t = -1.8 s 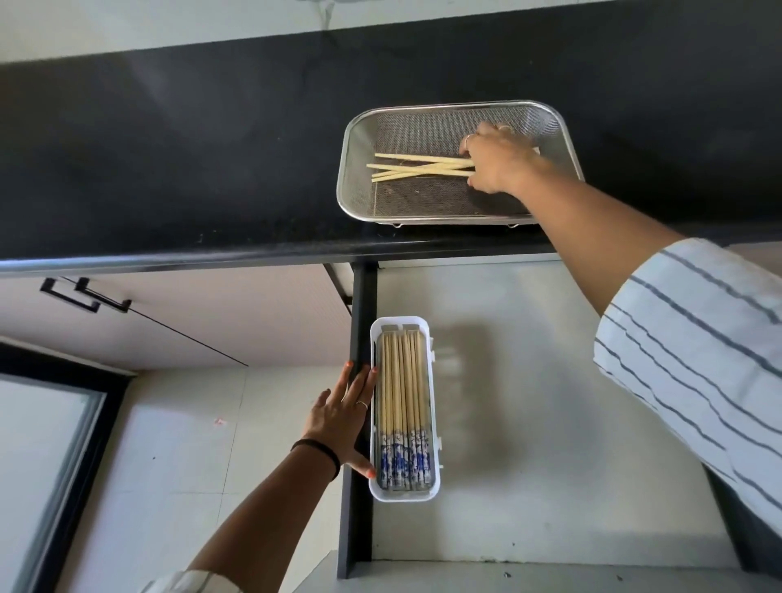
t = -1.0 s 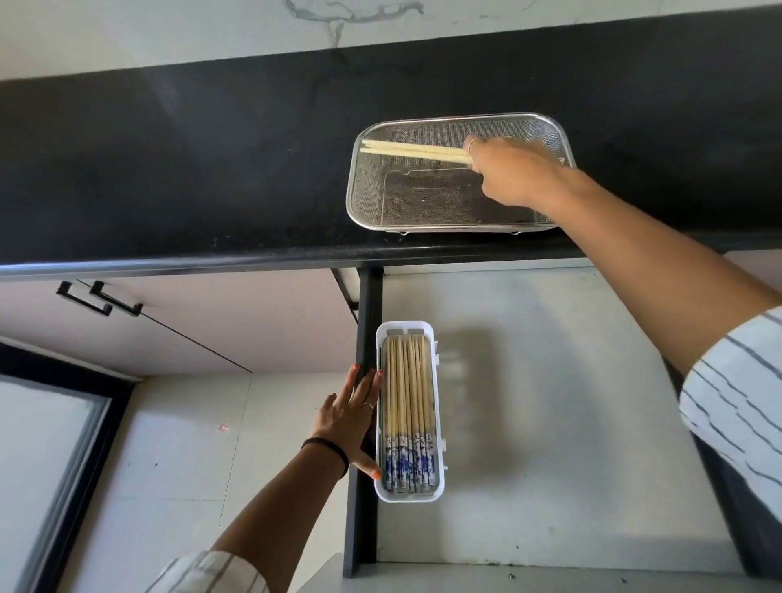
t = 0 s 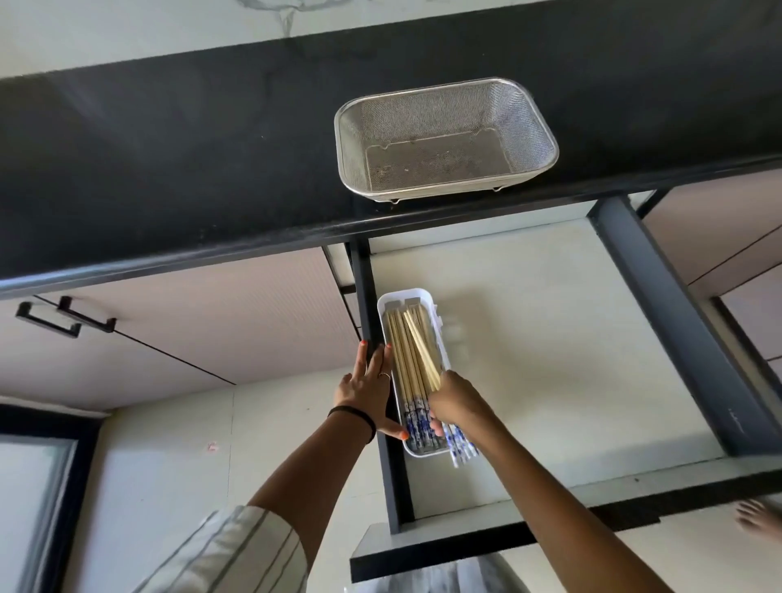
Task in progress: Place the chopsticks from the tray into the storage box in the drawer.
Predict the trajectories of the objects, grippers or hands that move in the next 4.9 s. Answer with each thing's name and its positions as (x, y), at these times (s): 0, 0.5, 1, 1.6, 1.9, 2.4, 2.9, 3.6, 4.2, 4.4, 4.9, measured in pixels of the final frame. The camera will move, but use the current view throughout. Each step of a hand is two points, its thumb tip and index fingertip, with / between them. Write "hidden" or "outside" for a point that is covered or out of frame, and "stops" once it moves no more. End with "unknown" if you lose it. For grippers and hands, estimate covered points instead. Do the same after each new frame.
bunch of wooden chopsticks with blue patterned ends: (435, 381) (425, 367) (421, 371) hidden hidden hidden hidden hidden hidden hidden hidden
right hand: (444, 404)/(437, 404) (431, 377)/(429, 372) (419, 389)/(422, 383) (402, 403)/(407, 356) (405, 422)/(409, 376) (409, 426)/(406, 379) (408, 423)/(422, 372) (410, 425)/(414, 381) (404, 430)/(411, 375) (405, 427)/(409, 373) (404, 432)/(405, 381)

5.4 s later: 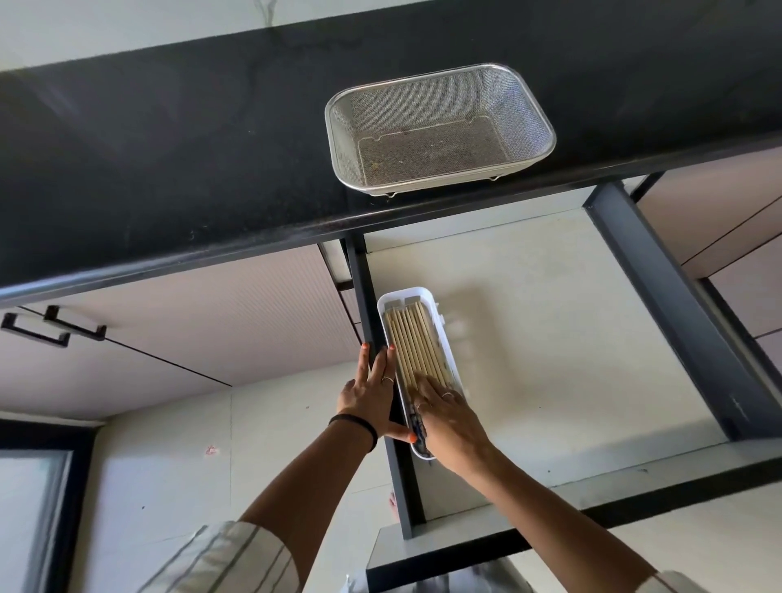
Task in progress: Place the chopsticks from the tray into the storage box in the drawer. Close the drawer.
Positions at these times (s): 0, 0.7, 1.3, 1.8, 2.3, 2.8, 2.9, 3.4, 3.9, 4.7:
kitchen drawer with dark sides: (546, 353) (546, 353) (546, 353) (546, 353) (546, 353) (546, 353) (546, 353) (546, 353) (561, 361) (535, 312)
left hand: (414, 438)/(390, 348) (414, 438)/(390, 346) (414, 439)/(390, 347) (416, 436)/(392, 348) (414, 436)/(392, 351) (416, 432)/(394, 353) (419, 427)/(393, 353) (475, 444)/(430, 397) (554, 503)/(504, 436) (551, 453)/(505, 375)
right hand: (413, 421)/(409, 377) (416, 415)/(412, 386) (412, 421)/(408, 372) (411, 414)/(417, 365) (415, 417)/(427, 370) (431, 417)/(422, 390) (434, 418)/(421, 392) (531, 438)/(515, 431) (574, 547)/(561, 484) (542, 453)/(536, 409)

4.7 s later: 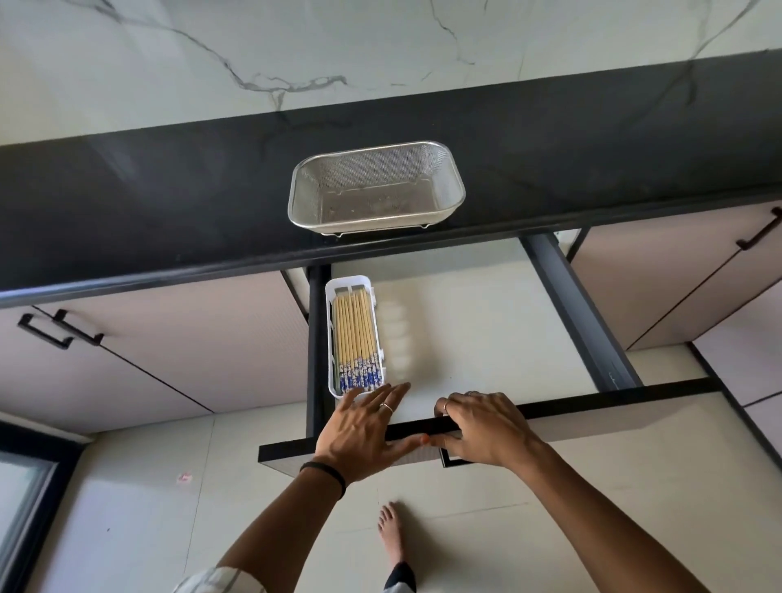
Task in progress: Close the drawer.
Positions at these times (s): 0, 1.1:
kitchen drawer with dark sides: (447, 328) (437, 274)
left hand: (425, 435)/(408, 375) (369, 283)/(392, 249)
right hand: (424, 438)/(436, 409) (419, 280)/(451, 254)

